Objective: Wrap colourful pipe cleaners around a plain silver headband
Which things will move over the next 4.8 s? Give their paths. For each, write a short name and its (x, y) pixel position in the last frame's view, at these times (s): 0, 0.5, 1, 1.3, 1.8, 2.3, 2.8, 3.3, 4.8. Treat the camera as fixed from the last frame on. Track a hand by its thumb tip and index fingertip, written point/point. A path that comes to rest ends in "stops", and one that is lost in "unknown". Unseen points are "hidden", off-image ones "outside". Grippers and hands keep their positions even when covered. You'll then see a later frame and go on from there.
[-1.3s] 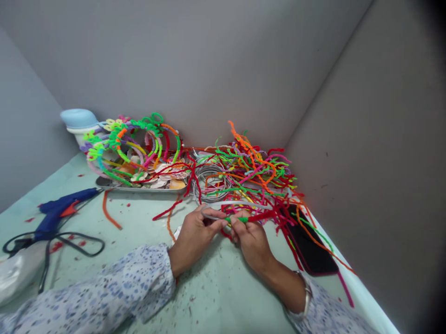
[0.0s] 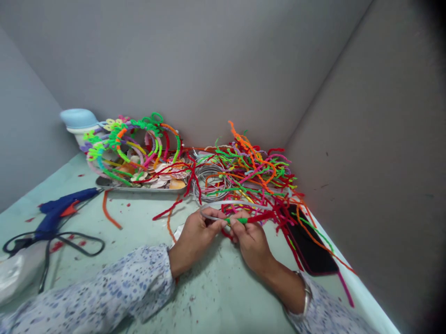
left hand: (228, 221)/(228, 221) (226, 220)/(229, 222) (227, 221)/(226, 226) (225, 221)/(220, 230) (225, 220)/(219, 232) (225, 221)/(223, 229) (225, 222)/(220, 234) stops

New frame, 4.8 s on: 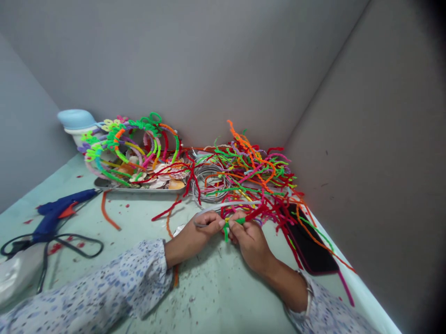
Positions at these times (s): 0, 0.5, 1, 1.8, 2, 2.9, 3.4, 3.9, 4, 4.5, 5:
left hand: (229, 221)/(220, 233) (228, 220)/(218, 231) (226, 221)/(219, 234) (226, 226)/(225, 224) (226, 226)/(224, 223) (227, 223)/(224, 225) (226, 224)/(220, 226) (225, 220)/(220, 227) (224, 219)/(219, 228) (223, 219)/(217, 228) (222, 218)/(214, 227)

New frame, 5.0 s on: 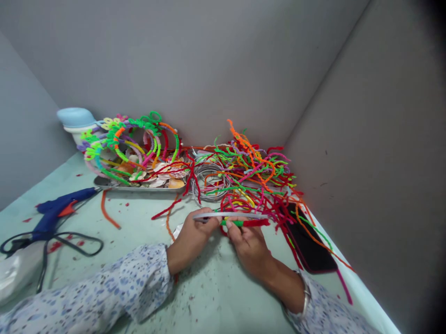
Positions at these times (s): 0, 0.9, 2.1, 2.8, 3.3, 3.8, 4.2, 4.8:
silver headband partly wrapped in red: (231, 216) (231, 219) (229, 230) (228, 238) (226, 239) (232, 229) (232, 230) (232, 237)
left hand: (222, 217)/(215, 226) (221, 220)/(215, 228) (223, 221)/(218, 229) (224, 216)/(219, 227) (222, 216)/(215, 229) (221, 219)/(222, 216) (221, 219)/(223, 217) (222, 218)/(226, 218)

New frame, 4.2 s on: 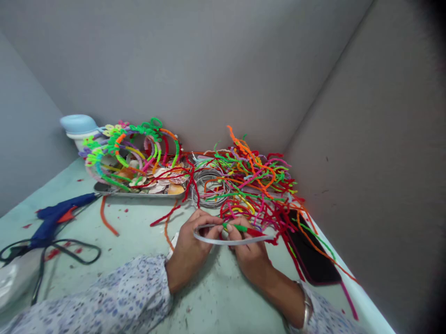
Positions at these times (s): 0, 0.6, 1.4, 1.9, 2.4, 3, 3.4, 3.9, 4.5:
silver headband partly wrapped in red: (231, 238) (231, 246) (230, 250) (229, 242) (232, 234) (233, 229) (230, 222) stops
left hand: (220, 227)/(223, 224) (221, 226)/(225, 226) (221, 226)/(225, 225) (221, 226)/(226, 225) (222, 226)/(223, 232) (221, 230)/(220, 235) (222, 229)/(219, 237) stops

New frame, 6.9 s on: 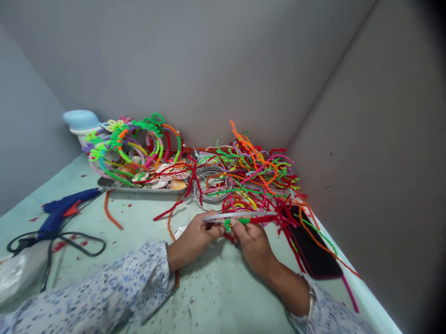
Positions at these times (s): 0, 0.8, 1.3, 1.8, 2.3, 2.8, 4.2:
silver headband partly wrapped in red: (237, 216) (237, 214) (237, 212) (237, 215) (236, 220) (236, 218) (229, 223)
right hand: (233, 220)/(236, 239) (233, 219)/(233, 233) (233, 219)/(232, 233) (232, 219)/(232, 234) (232, 222)/(233, 236) (232, 221)/(235, 239) (229, 227)/(225, 233)

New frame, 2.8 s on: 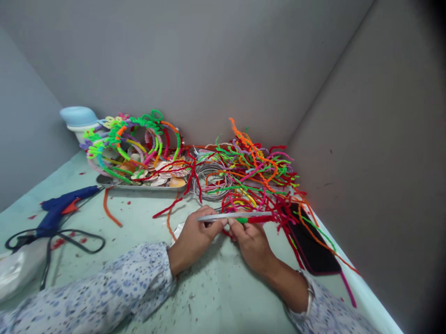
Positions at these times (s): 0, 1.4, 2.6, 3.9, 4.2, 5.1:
left hand: (226, 219)/(219, 228) (222, 219)/(217, 229) (225, 217)/(226, 219) (225, 218)/(221, 226) stops
right hand: (232, 219)/(235, 237) (229, 226)/(224, 231) (235, 216)/(237, 235) (233, 220)/(232, 232) stops

